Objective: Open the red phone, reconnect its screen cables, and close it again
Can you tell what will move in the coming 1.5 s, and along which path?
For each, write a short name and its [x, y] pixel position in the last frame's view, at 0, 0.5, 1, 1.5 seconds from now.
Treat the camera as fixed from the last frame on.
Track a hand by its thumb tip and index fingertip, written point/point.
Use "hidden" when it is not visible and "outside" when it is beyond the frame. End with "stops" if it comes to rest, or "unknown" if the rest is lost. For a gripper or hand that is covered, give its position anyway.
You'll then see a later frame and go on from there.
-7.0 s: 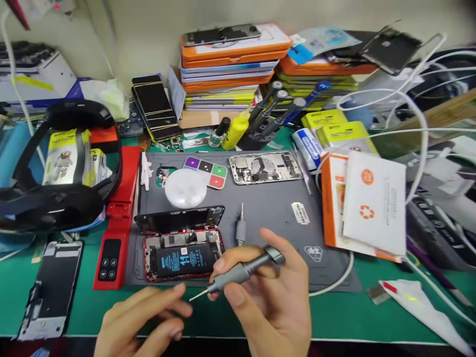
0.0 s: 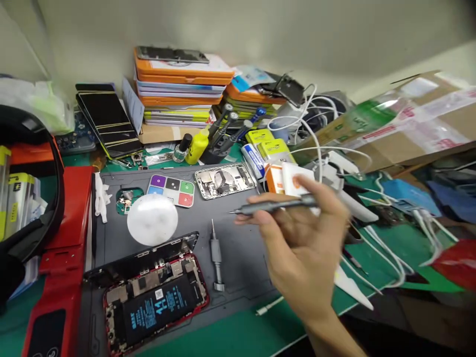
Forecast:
gray precision screwdriver: [274, 205] [221, 198] outside [207, 341]
right hand: [257, 217]/[298, 179] [216, 208]/[222, 188] [247, 356]/[270, 302] [213, 339]/[221, 284]

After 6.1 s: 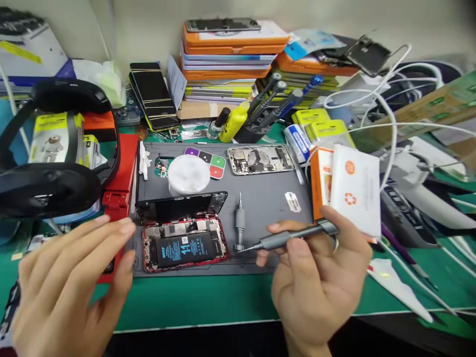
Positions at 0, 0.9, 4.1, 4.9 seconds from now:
gray precision screwdriver: [286, 238] [293, 256] hidden [258, 154]
right hand: [287, 237]/[314, 208] [292, 259]/[323, 227] unknown

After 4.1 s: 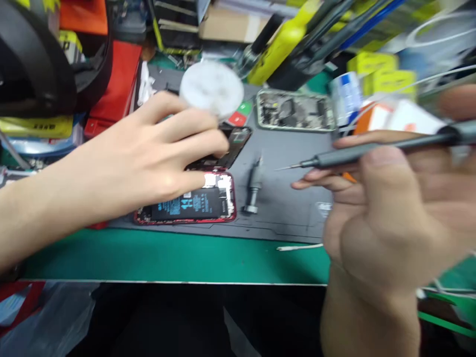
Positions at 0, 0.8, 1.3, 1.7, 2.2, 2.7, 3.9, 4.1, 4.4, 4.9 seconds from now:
gray precision screwdriver: hidden [310, 73] [438, 160] [264, 225] [251, 220] [246, 219] [236, 219] [236, 219] [235, 220] [275, 192]
left hand: [199, 162]/[206, 180] [173, 160]/[208, 173] [184, 204]/[208, 197] [193, 254]/[198, 252] [184, 259]/[202, 248] [186, 265]/[208, 251] [183, 270]/[208, 261] [183, 269]/[207, 261] [184, 267]/[209, 257] [141, 169]/[145, 112]

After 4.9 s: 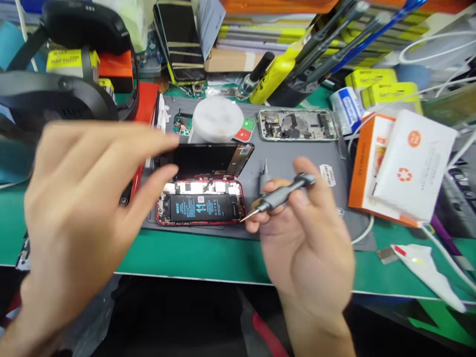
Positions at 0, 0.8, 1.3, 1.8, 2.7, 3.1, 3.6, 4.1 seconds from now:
gray precision screwdriver: [277, 197] [261, 186] [250, 179] [260, 178] [284, 176] [285, 176] [267, 200] [267, 202]
left hand: [169, 181]/[174, 143] [194, 165]/[179, 143] [195, 158]/[175, 136] [209, 171]/[204, 141] [203, 164]/[201, 157] [194, 176]/[205, 153] [219, 243]/[237, 236] [218, 240]/[239, 239]

